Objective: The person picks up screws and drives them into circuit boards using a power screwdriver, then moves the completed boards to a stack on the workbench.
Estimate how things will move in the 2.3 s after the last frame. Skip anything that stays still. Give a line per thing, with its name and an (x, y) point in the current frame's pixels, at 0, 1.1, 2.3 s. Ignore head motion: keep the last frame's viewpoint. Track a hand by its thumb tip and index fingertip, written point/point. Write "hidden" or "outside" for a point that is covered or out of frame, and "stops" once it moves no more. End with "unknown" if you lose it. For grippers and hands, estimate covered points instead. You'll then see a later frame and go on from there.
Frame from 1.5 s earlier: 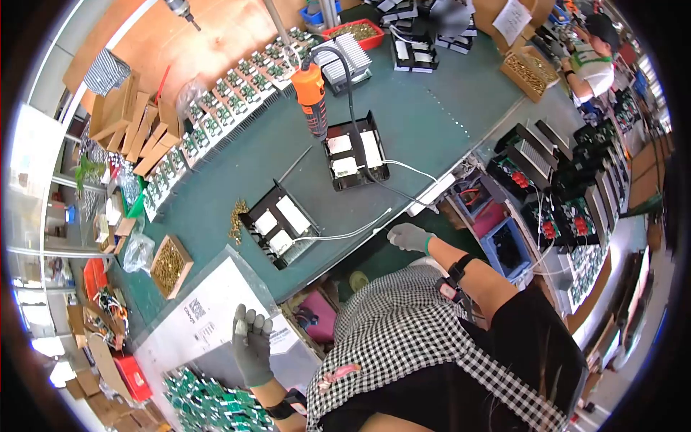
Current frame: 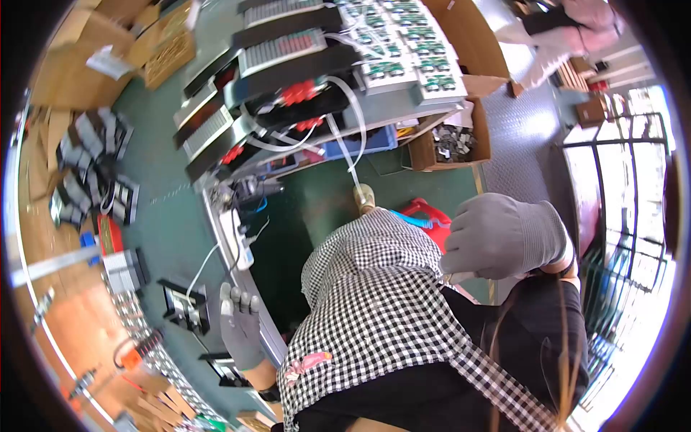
left hand: (223, 304)/(226, 286) (267, 98)/(280, 85) (286, 88)/(299, 85)
right hand: (462, 274)/(460, 266) outside outside

